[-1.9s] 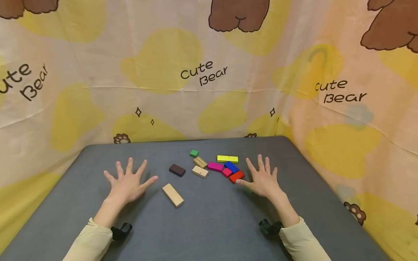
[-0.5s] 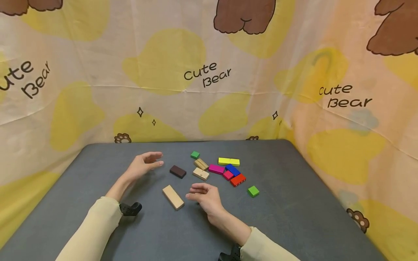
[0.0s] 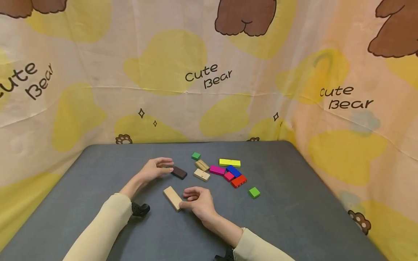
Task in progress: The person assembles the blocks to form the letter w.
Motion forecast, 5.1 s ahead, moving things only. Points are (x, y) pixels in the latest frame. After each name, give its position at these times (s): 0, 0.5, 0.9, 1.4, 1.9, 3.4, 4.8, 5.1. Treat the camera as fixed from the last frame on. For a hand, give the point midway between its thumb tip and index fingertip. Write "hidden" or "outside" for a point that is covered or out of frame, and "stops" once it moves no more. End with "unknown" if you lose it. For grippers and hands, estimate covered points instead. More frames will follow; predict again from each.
dark brown block: (179, 173) (180, 173) (177, 174) (159, 181) (160, 181) (160, 177) stops
left hand: (169, 165) (173, 166) (170, 167) (154, 173) (152, 174) (154, 172) (160, 182) (160, 184)
right hand: (179, 199) (175, 201) (176, 201) (177, 204) (175, 204) (169, 201) stops

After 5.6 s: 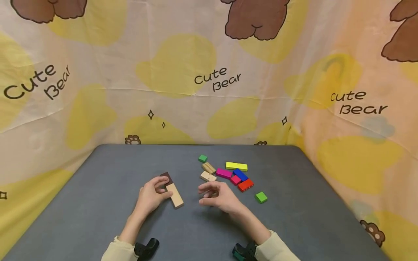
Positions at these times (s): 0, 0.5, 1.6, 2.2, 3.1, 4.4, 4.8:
lime green square block: (261, 197) (261, 197) (261, 197) (261, 196) (262, 197) (260, 196) (253, 195)
right hand: (197, 195) (247, 186) (258, 190) (259, 193) (260, 197) (258, 196) (251, 194)

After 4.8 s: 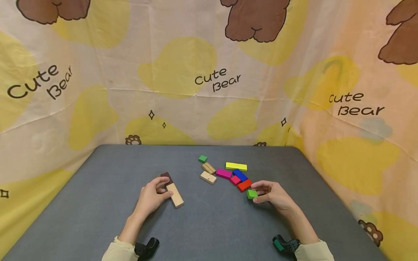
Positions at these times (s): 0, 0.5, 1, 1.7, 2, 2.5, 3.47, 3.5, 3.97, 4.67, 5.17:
lime green square block: (252, 194) (229, 194) (211, 197) (195, 202) (191, 205) (188, 206) stops
right hand: (250, 194) (227, 194) (208, 197) (193, 202) (189, 207) (186, 208) (186, 209) (186, 209) (186, 209) (186, 209) (202, 182)

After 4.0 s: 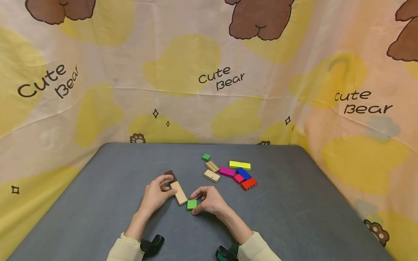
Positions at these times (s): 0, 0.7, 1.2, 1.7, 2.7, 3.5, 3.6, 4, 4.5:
pale wooden block with dark spots: (212, 175) (212, 175) (212, 175) (212, 175) (208, 179) (206, 185) (206, 186) (204, 192) (203, 194)
right hand: (189, 207) (189, 207) (206, 180) (212, 180) (206, 180) (204, 185) (204, 187) (202, 192) (201, 194)

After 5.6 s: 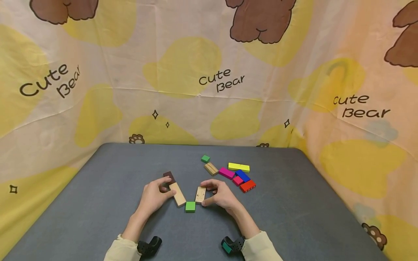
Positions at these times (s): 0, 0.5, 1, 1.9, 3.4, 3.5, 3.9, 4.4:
right hand: (199, 195) (198, 195) (198, 195) (198, 195) (200, 193) (203, 187) (214, 167) (211, 167)

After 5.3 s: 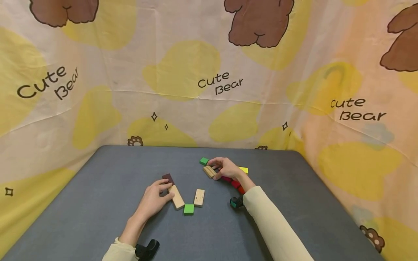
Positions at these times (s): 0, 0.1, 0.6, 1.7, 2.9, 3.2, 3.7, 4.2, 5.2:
striped tan wooden block: (210, 172) (209, 172) (209, 172) (208, 170) (203, 181) stops
right hand: (208, 171) (208, 172) (207, 172) (207, 169) (201, 180) (203, 180) (202, 178) stops

